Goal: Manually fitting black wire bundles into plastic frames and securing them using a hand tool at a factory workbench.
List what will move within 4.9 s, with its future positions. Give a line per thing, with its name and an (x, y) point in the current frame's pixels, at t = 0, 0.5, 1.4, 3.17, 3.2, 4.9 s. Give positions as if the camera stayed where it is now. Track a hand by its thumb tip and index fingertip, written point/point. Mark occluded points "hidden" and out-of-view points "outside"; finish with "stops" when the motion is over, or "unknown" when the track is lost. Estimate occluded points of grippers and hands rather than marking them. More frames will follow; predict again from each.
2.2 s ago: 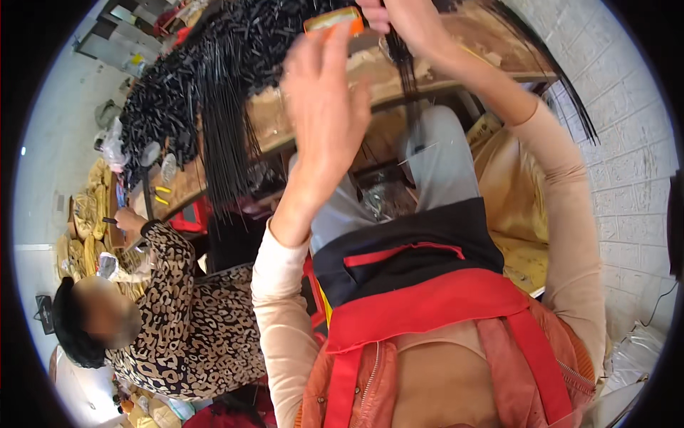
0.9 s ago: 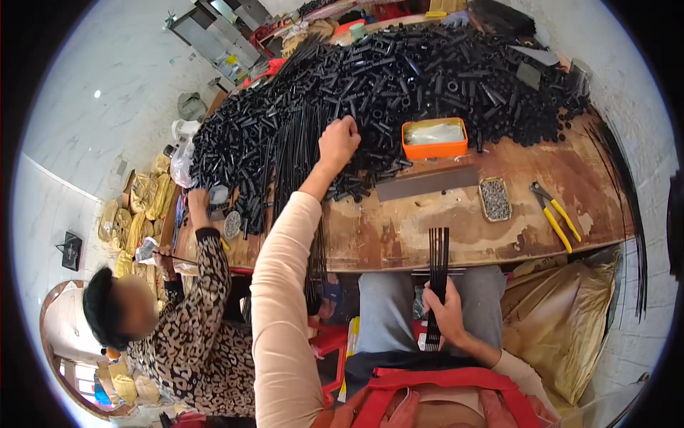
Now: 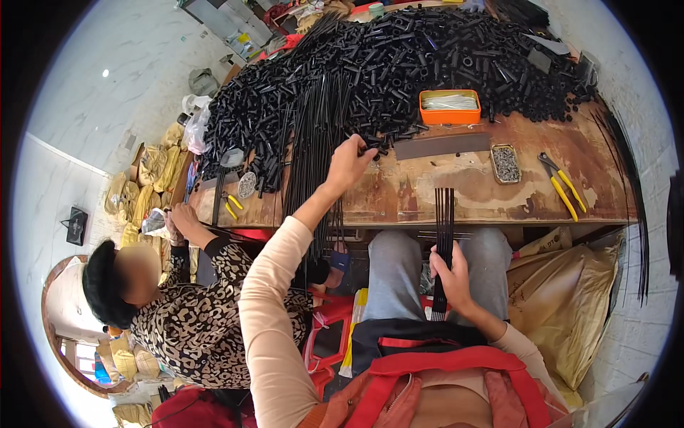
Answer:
bundle of black wire ribs: (442, 253) (429, 264) (428, 302) (427, 307) (427, 307) (426, 314)
black plastic runner tube: (366, 151) (420, 175) (369, 248) (374, 262) (374, 262) (390, 279)
left hand: (374, 155)/(363, 144) (439, 189)/(440, 176) (382, 234)/(393, 230) (396, 255)/(404, 247) (396, 256)/(404, 247) (405, 276)/(423, 265)
right hand: (433, 256)/(434, 252) (449, 256)/(422, 257) (418, 291)/(416, 291) (417, 294)/(417, 293) (416, 294)/(416, 293) (426, 292)/(420, 285)

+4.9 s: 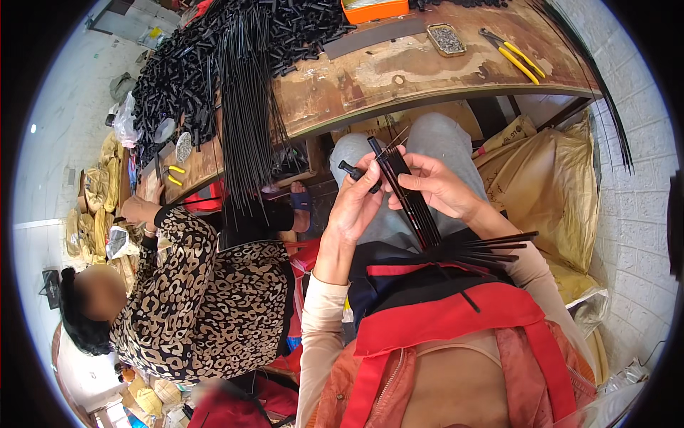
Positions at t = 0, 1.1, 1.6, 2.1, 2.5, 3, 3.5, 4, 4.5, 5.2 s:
bundle of black wire ribs: (413, 203) (407, 196) (413, 206) (445, 240) (450, 259) (448, 250) (436, 242) (439, 239) (441, 238) (436, 242)
black plastic runner tube: (357, 174) (363, 121) (365, 125) (404, 160) (405, 184) (403, 172) (397, 179) (402, 166) (403, 174) (385, 165)
left hand: (373, 163)/(390, 150) (372, 127)/(366, 119) (368, 127)/(370, 120) (407, 166)/(410, 149) (421, 221)/(385, 166) (412, 204)/(401, 152) (417, 227)/(403, 187) (424, 224)/(413, 174) (426, 216)/(419, 177) (388, 176)/(408, 163)
right hand: (404, 177)/(394, 174) (396, 172)/(380, 161) (402, 179)/(385, 168) (438, 214)/(417, 196) (439, 229)/(418, 209) (440, 221)/(415, 209) (445, 236)/(431, 211) (445, 224)/(439, 218) stops

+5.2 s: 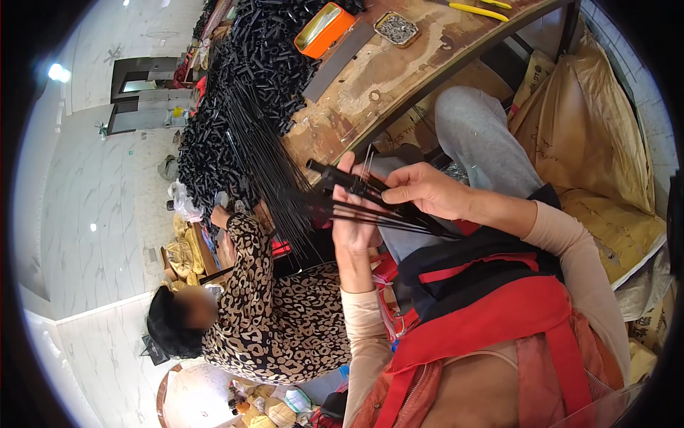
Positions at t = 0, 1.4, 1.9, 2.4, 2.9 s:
black plastic runner tube: (333, 175) (341, 164) (354, 166) (349, 174) (351, 175)
left hand: (338, 182)/(351, 167) (379, 177)/(372, 168) (392, 183)/(383, 171) (389, 190)/(389, 177) (390, 192)/(390, 174)
right hand: (389, 198)/(383, 198) (391, 186)/(394, 175) (400, 191)/(396, 175) (397, 194)/(399, 194) (403, 200)/(399, 197)

